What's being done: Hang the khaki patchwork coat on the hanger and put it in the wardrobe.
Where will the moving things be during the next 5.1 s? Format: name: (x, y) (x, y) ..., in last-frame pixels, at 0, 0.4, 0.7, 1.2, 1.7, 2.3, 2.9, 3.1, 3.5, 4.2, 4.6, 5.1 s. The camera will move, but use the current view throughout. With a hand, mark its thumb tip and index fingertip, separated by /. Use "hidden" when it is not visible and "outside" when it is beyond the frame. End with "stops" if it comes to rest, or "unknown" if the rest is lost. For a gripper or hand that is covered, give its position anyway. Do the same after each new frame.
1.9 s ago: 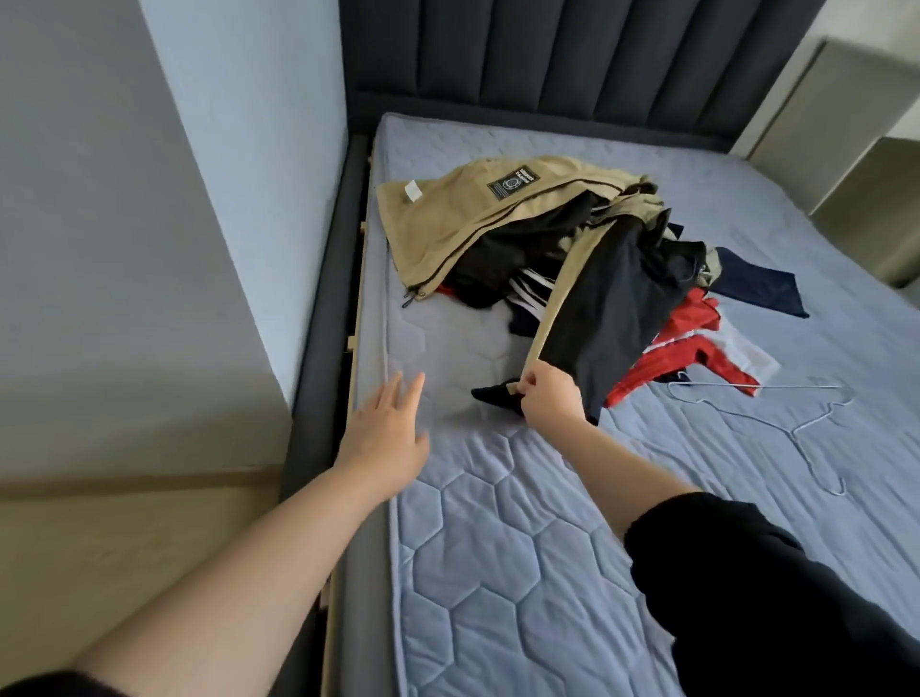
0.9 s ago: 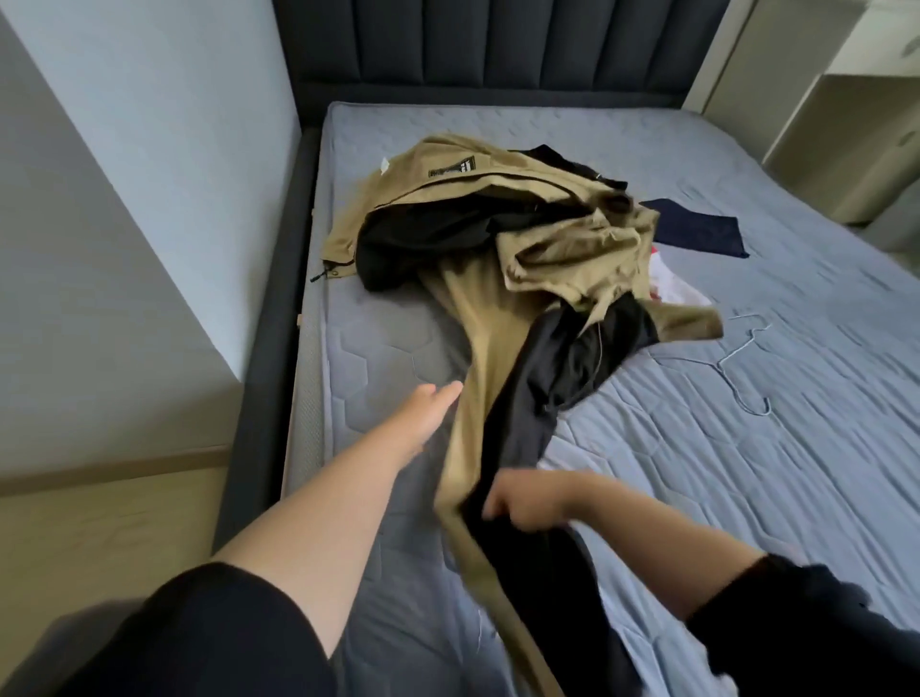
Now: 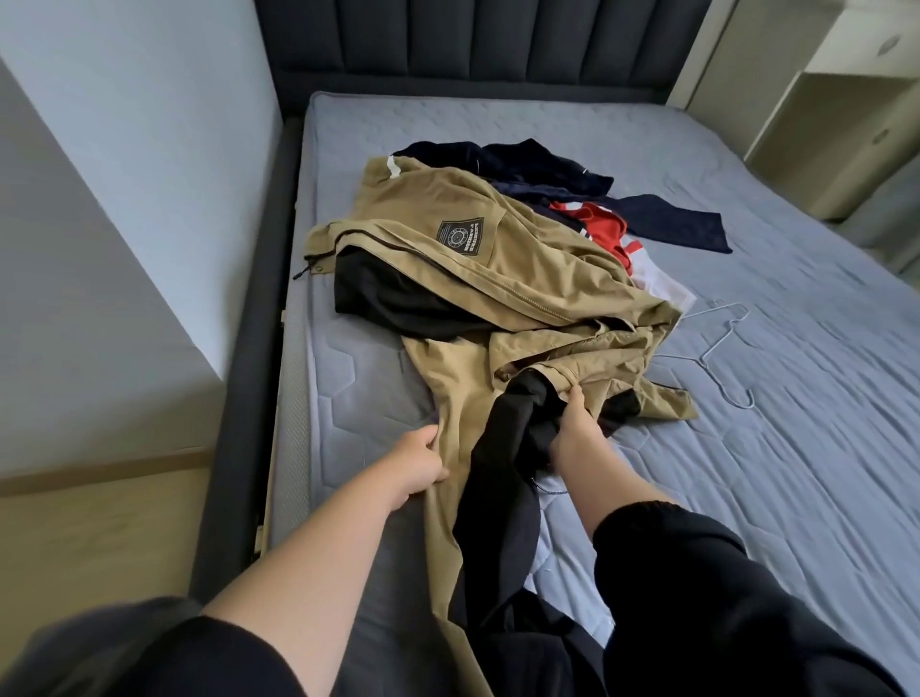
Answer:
khaki and black coat: (503, 345) (496, 355) (486, 377) (472, 326) (379, 179) (125, 470) (75, 470) (74, 486) (107, 460) (205, 383) (239, 382) (206, 434)
left hand: (442, 474)/(453, 441) (407, 463)/(449, 453) (381, 481)/(453, 468) (390, 367)/(393, 325) outside outside outside outside outside outside outside outside
right hand: (568, 377)/(561, 412) (559, 392)/(540, 409) (563, 343)/(530, 363) (513, 261)/(512, 254) outside outside outside outside outside unknown

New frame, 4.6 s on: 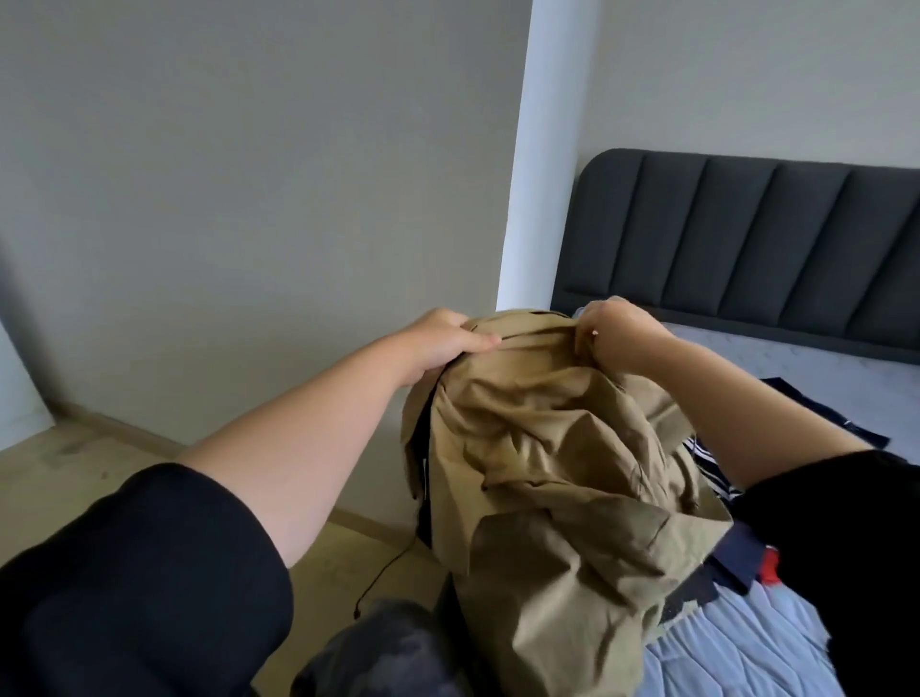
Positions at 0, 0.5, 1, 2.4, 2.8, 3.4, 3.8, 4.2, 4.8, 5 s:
khaki and black coat: (553, 496) (529, 522) (445, 355) (143, 374) (232, 409) (219, 392) (238, 383) (319, 313) (804, 288) (770, 481)
left hand: (497, 343)/(493, 350) (456, 276)/(458, 294) (291, 24)/(319, 68) (107, 204)/(65, 170) (117, 272)/(130, 287) (83, 256)/(98, 254) (101, 189)/(128, 186) (183, 13)/outside outside (665, 206)/(649, 179)
right hand: (605, 342)/(580, 362) (493, 423)/(487, 331) (417, 151)/(397, 152) (194, 129)/(143, 106) (226, 188)/(240, 190) (333, 151)/(319, 152) (369, 166)/(354, 166) (438, 21)/(411, 20) outside (888, 163)/(856, 172)

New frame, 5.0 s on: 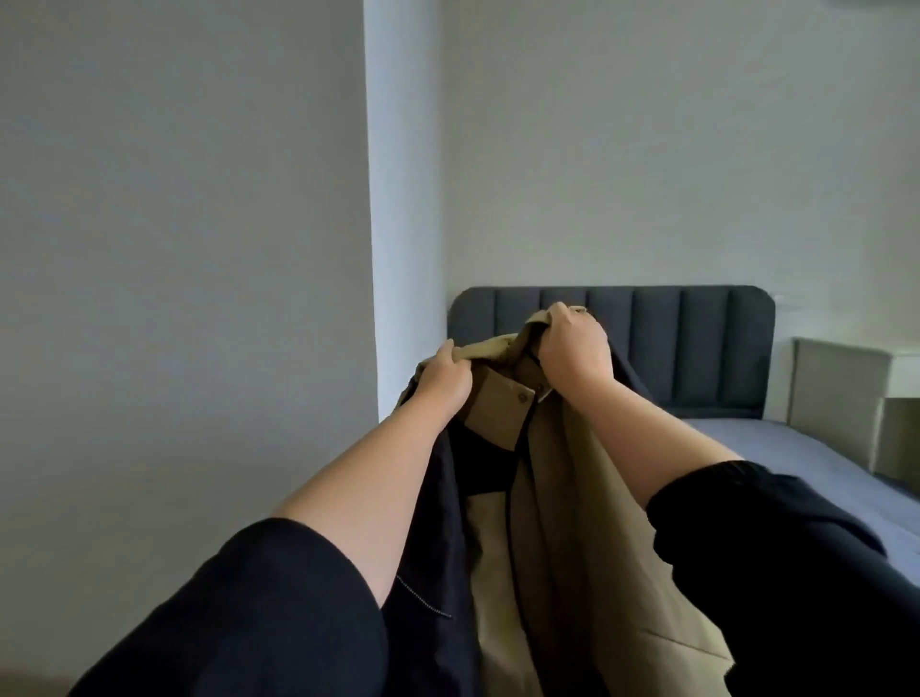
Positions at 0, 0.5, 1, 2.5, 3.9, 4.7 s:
khaki and black coat: (539, 525) outside outside outside outside (524, 694)
white wire hanger: hidden (818, 649) (818, 649) (799, 636) (485, 523) (583, 608)
left hand: (457, 354)/(449, 335) (537, 588)/(520, 551) (654, 673)/(643, 626) outside (453, 535)/(465, 545) (392, 656)/(386, 637)
right hand: (561, 321)/(552, 325) (593, 596)/(598, 582) outside outside/(736, 683) (586, 630)/(573, 626) (617, 624)/(605, 629)

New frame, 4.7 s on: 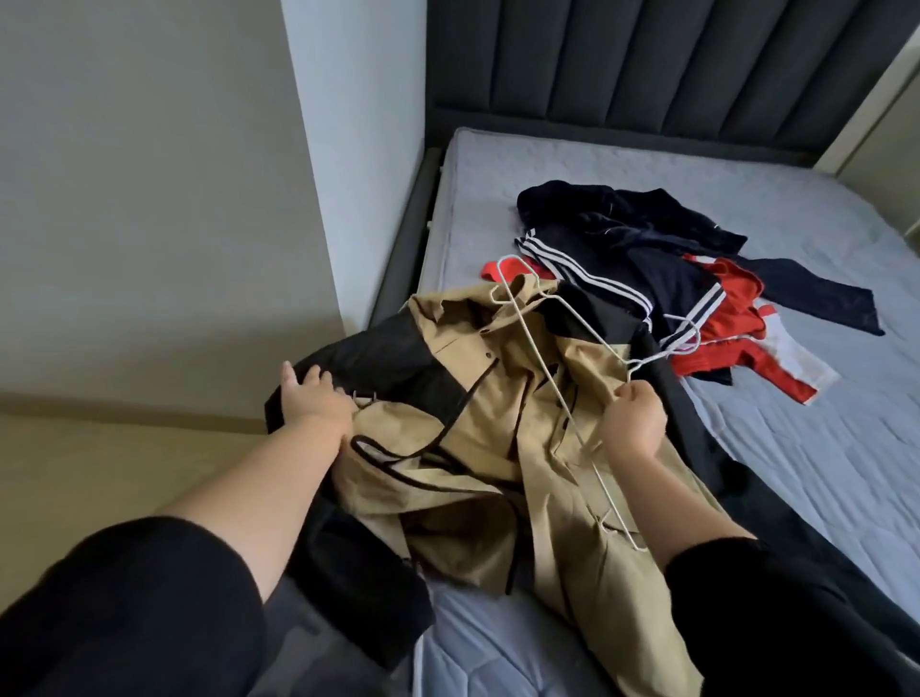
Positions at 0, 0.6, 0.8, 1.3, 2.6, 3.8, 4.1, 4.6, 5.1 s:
khaki and black coat: (510, 460) (507, 452) (495, 448) (501, 445) (497, 458) (494, 452) (488, 438) (501, 449) (518, 450)
white wire hanger: (597, 381) (566, 396) (559, 400) (525, 357) (474, 299) (415, 273) (399, 246) (411, 285) (446, 301)
left hand: (351, 416)/(344, 393) (426, 430)/(433, 382) (387, 374)/(398, 380) (418, 335)/(435, 326) (423, 410)/(441, 411) (360, 290)/(351, 315) (354, 284)/(348, 314) (353, 302)/(344, 326) (368, 301)/(363, 316)
right hand: (632, 397)/(615, 400) (617, 415)/(599, 415) (610, 414)/(593, 410) (554, 361)/(541, 365) (478, 298)/(473, 310) (522, 375)/(534, 355) (467, 302)/(508, 313) (593, 336)/(584, 343) (651, 317)/(653, 322)

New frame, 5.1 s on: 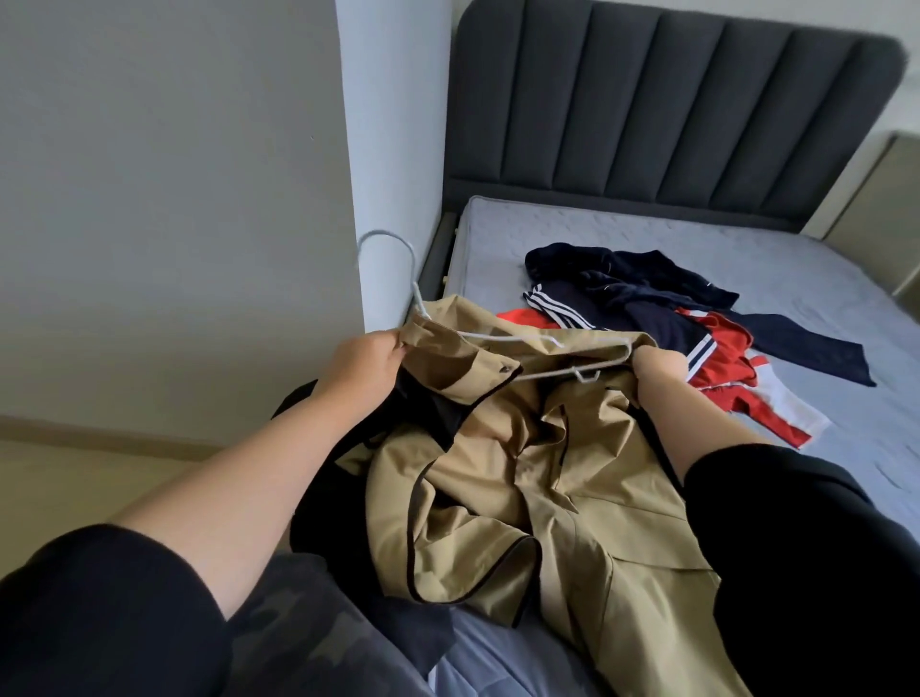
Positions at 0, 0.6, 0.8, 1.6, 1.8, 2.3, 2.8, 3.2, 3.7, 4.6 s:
khaki and black coat: (525, 474) (520, 476) (515, 468) (145, 206) outside outside outside outside outside outside
white wire hanger: (467, 338) (476, 304) (437, 273) outside hidden outside outside outside outside outside
left hand: (399, 340)/(393, 353) (402, 361)/(412, 369) (405, 332)/(414, 348) outside unknown
right hand: (641, 360)/(645, 364) (524, 288)/(525, 307) (484, 268)/(497, 322) outside outside outside outside outside outside outside

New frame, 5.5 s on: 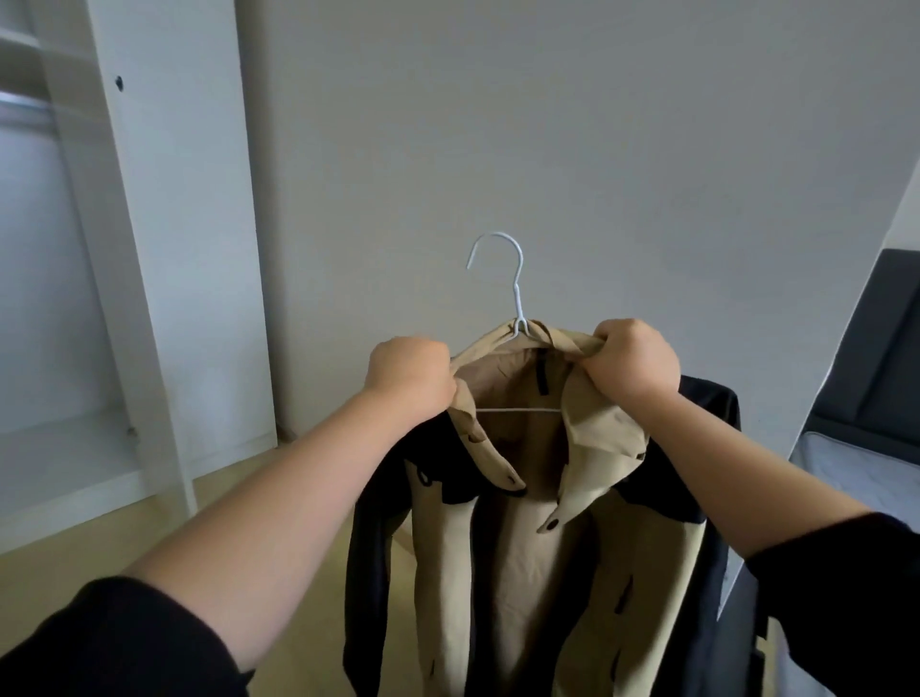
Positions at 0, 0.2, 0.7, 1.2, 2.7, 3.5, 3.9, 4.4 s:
khaki and black coat: (532, 517) (541, 533) (515, 542) (489, 534) outside outside outside outside
white wire hanger: (519, 338) (512, 352) (516, 346) (501, 346) outside outside outside outside
left hand: (446, 367)/(437, 376) (481, 447)/(480, 458) (466, 379)/(444, 400) (451, 374)/(426, 400) outside outside outside outside
right hand: (587, 351)/(599, 363) (566, 358)/(584, 361) (562, 361)/(589, 329) (597, 312)/(600, 340) unknown

